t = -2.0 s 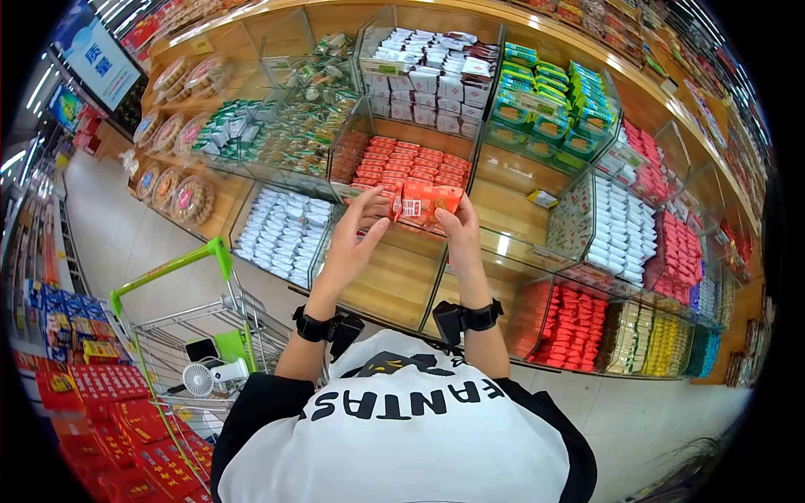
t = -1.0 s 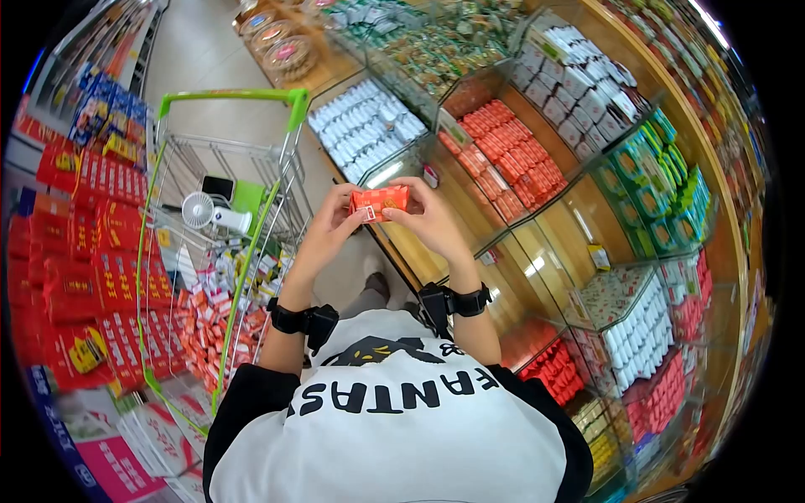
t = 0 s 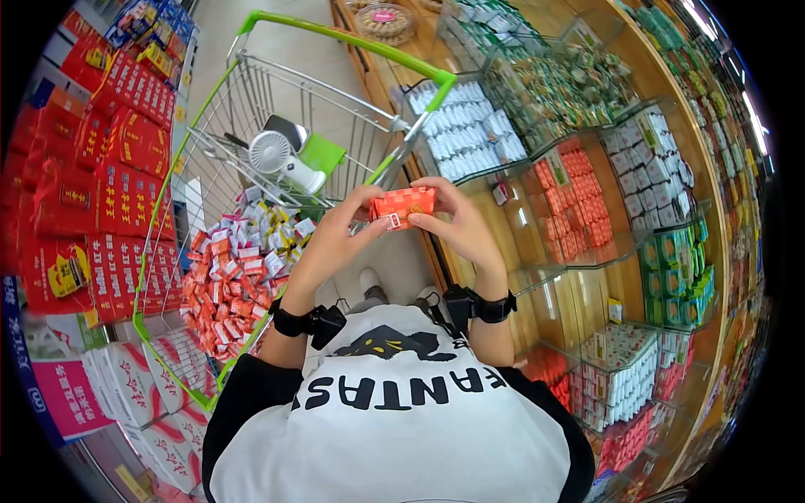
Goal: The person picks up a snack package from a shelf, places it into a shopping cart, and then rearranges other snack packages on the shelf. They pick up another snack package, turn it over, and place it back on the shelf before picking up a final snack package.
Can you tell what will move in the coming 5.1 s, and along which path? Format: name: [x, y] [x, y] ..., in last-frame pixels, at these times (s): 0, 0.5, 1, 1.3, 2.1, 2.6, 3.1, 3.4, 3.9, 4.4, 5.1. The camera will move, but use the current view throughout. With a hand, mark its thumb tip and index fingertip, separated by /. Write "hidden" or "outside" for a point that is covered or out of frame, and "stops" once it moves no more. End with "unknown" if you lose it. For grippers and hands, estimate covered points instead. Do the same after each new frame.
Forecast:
orange snack packets: [402, 206] [282, 219] [222, 253] [203, 263] [205, 317] [222, 326] [179, 330] [216, 325] [191, 327] hidden hidden
left hand: [388, 219]/[384, 193] [273, 238]/[263, 214] [222, 273]/[208, 258] [208, 281]/[193, 270] [203, 334]/[205, 336] [223, 340]/[227, 340] [192, 343]/[187, 343] [219, 334]/[226, 334] [202, 334]/[205, 330] [214, 323]/[214, 314] [149, 423]/[152, 415]
right hand: [414, 215]/[417, 184] [294, 225]/[292, 189] [232, 255]/[222, 227] [210, 262]/[197, 238] [204, 310]/[206, 294] [221, 317]/[229, 306] [174, 318]/[177, 313] [211, 313]/[215, 305] [197, 317]/[196, 306] [210, 314]/[202, 306] [203, 274]/[202, 271]

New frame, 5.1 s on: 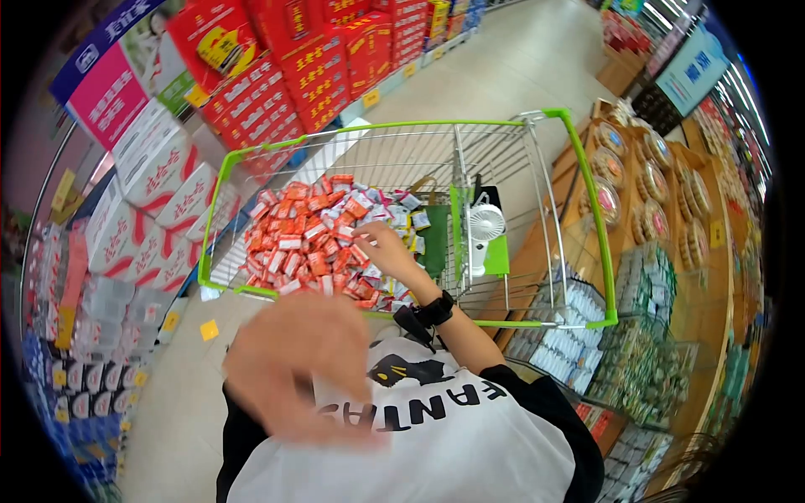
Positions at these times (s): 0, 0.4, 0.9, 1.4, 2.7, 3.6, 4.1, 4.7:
left hand: [348, 429]/[349, 416] outside [310, 457]/[332, 495] [429, 345]/[457, 346] [521, 419]/[527, 422] outside [578, 495]/[574, 497] [585, 478]/[578, 481]
right hand: [358, 237]/[357, 232] [391, 245]/[388, 238] [385, 261]/[385, 253] [428, 289]/[426, 278] [502, 384]/[497, 381] [544, 491]/[550, 484] [558, 502]/[564, 498] [563, 493]/[567, 488]

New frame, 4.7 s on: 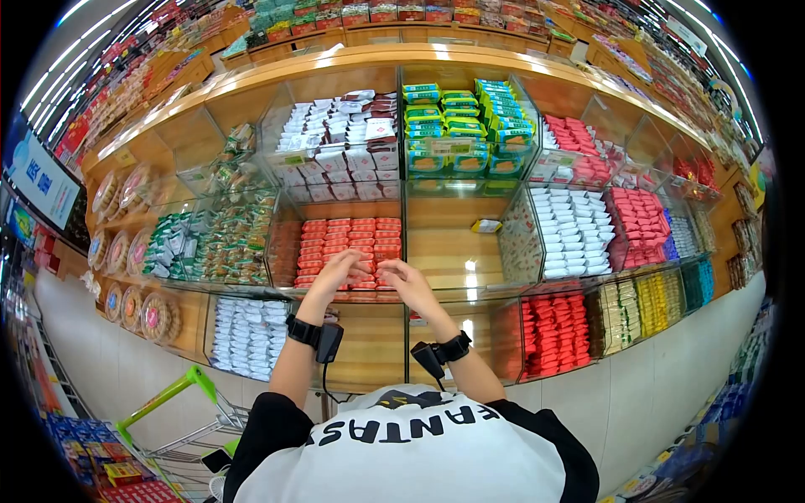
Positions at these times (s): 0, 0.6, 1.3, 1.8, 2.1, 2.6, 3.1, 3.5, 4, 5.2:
left hand: [355, 249]/[365, 252] [356, 246]/[358, 253] [363, 253]/[355, 251] [369, 259]/[359, 252] [369, 261]/[358, 252] [368, 262]/[360, 252] [369, 265]/[361, 252] [371, 272]/[360, 252] [371, 264]/[363, 255] [359, 277]/[361, 259]
right hand: [385, 270]/[380, 263] [376, 261]/[370, 255] [378, 261]/[369, 258] [377, 261]/[367, 259] [377, 262]/[366, 262] [376, 262]/[365, 264] [376, 264]/[365, 265] [375, 264]/[365, 266] [375, 264]/[365, 267] [362, 288]/[367, 257]

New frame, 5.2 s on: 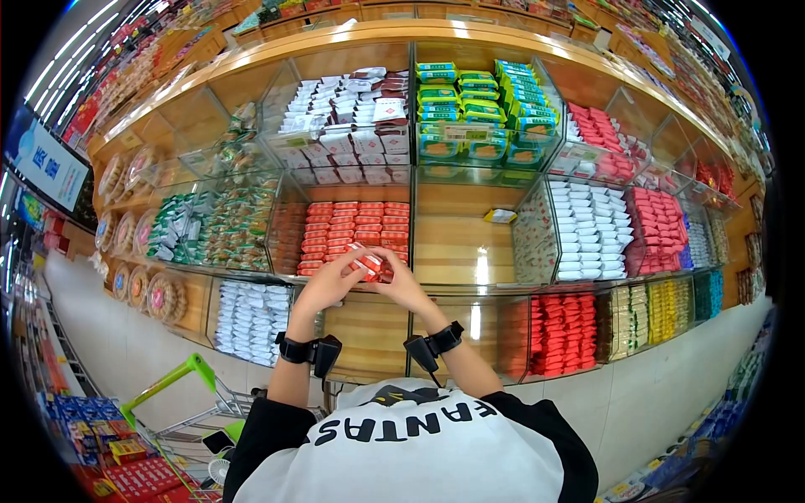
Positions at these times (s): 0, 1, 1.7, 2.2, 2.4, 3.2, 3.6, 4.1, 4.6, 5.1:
orange snack packets: [370, 265] [352, 300] [348, 326] [331, 385] [331, 415] [299, 476] outside outside outside outside
left hand: [362, 270]/[365, 250] [344, 303]/[332, 273] [339, 332]/[321, 306] [323, 393]/[304, 376] [327, 422]/[306, 409] [295, 486]/[276, 479] outside outside outside outside
right hand: [364, 281]/[371, 247] [364, 301]/[359, 291] [357, 336]/[348, 306] [340, 391]/[325, 366] [342, 420]/[322, 398] [301, 474]/[287, 460] [275, 501]/[262, 490] outside outside unknown

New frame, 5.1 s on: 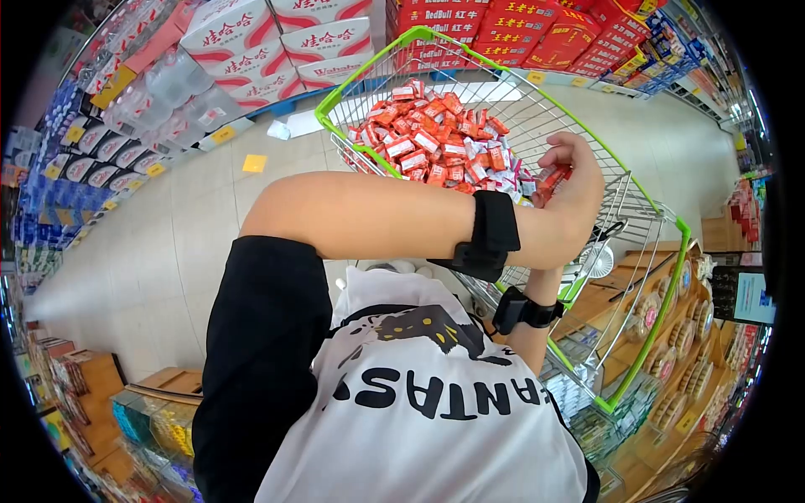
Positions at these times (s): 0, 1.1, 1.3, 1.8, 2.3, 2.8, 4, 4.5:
orange snack packets: [551, 185] [565, 185] [564, 184] [555, 177] [528, 168] [440, 173] [419, 169] hidden
left hand: [541, 182]/[537, 170] [546, 173]/[547, 178] [545, 173]/[545, 180] [536, 169]/[536, 174] [524, 164]/[518, 125] [421, 174]/[414, 179] [405, 169]/[399, 177] [383, 135]/[384, 138]
right hand: [572, 133]/[555, 144] [576, 135]/[572, 148] [573, 139]/[570, 151] [562, 130]/[557, 143] [539, 159]/[535, 146] [455, 166]/[463, 161] [434, 167]/[439, 164] [421, 140]/[434, 102]

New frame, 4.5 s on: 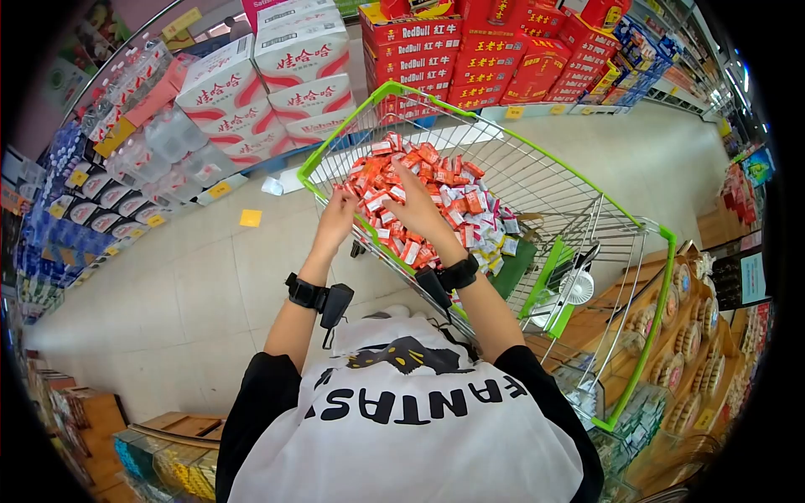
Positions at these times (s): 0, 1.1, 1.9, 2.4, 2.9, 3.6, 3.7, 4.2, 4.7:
left hand: [354, 195]/[356, 197] [388, 231]/[392, 231] [383, 236]/[389, 239] [403, 243]/[408, 245] [455, 269]/[459, 271] [449, 293]/[452, 297] [452, 296]/[455, 300] [473, 360]/[474, 363] [461, 434]/[461, 436]
right hand: [386, 197]/[395, 160] [520, 457]/outside [498, 483]/[555, 487] [525, 483]/[576, 490] [567, 318]/[561, 314] [522, 286]/[522, 274] [528, 298]/[528, 287] [548, 454]/[554, 449] outside

